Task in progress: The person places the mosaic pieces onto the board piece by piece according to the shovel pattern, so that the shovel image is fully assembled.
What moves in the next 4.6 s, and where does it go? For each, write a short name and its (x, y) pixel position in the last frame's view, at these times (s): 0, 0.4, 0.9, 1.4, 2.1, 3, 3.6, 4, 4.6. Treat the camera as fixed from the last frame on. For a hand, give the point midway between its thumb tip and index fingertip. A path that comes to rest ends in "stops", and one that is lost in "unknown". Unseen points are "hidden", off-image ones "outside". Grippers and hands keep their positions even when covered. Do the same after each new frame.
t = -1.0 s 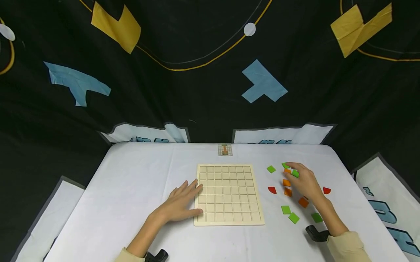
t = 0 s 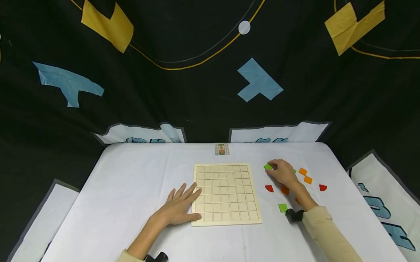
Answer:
green square tile: (268, 167) (265, 165) (251, 160) (234, 164) (230, 167) stops
right hand: (262, 167) (259, 165) (244, 159) (228, 163) (224, 167) (223, 167) (226, 165) (248, 159) (277, 161)

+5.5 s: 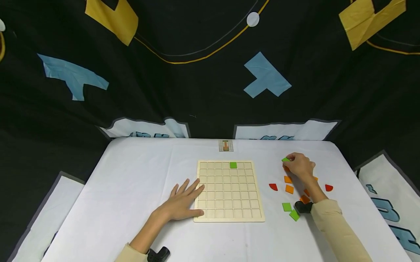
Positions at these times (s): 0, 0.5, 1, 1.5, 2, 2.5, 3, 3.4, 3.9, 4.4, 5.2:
green square tile: (286, 160) (272, 155) (249, 155) (231, 161) (227, 164) stops
right hand: (280, 160) (266, 154) (242, 155) (226, 161) (220, 164) (219, 165) (219, 165) (219, 165) (228, 161) (266, 158) (287, 169)

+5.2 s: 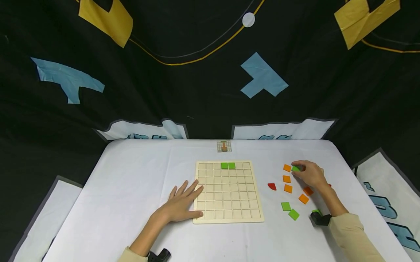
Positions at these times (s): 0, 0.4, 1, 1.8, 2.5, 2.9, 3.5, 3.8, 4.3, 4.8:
green square tile: (295, 170) (297, 169) (280, 160) (242, 154) (223, 161) (217, 163) stops
right hand: (286, 168) (287, 169) (272, 158) (234, 154) (215, 161) (210, 164) stops

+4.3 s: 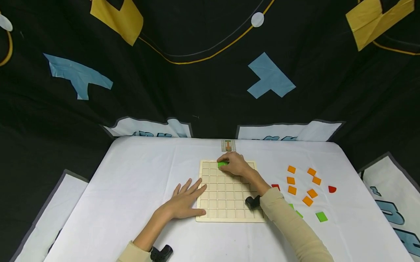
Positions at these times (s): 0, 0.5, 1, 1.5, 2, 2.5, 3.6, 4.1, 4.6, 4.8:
orange square tile: (312, 172) (312, 172) (312, 172) (312, 172) (311, 171) (311, 171) (294, 164) (265, 159) (239, 162) (234, 164)
right hand: (213, 165) (213, 164) (225, 161) (259, 155) (287, 159) (302, 168) (288, 163) (258, 159) (233, 162) (228, 165)

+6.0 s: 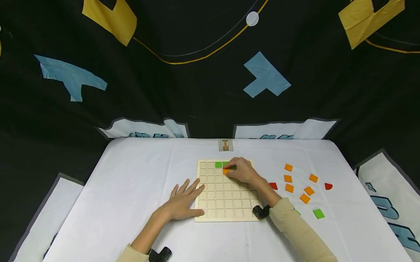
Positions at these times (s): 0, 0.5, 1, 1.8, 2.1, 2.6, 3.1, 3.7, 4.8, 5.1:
orange square tile: (289, 167) (289, 167) (289, 167) (289, 167) (289, 167) (289, 167) (288, 167) (269, 164) (231, 177) (228, 178)
right hand: (219, 171) (219, 172) (220, 171) (252, 160) (272, 159) (281, 164) (283, 167) (265, 164) (225, 176) (223, 177)

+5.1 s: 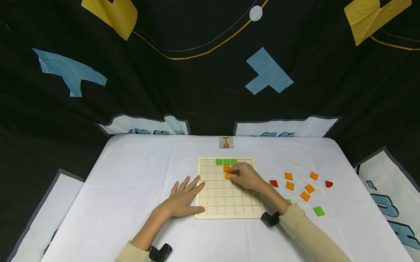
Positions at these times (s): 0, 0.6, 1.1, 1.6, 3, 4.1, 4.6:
orange square tile: (288, 176) (288, 176) (288, 176) hidden (290, 175) (238, 181) (231, 184)
right hand: (223, 175) (222, 175) (238, 170) (274, 168) (282, 176) (232, 180) (225, 183)

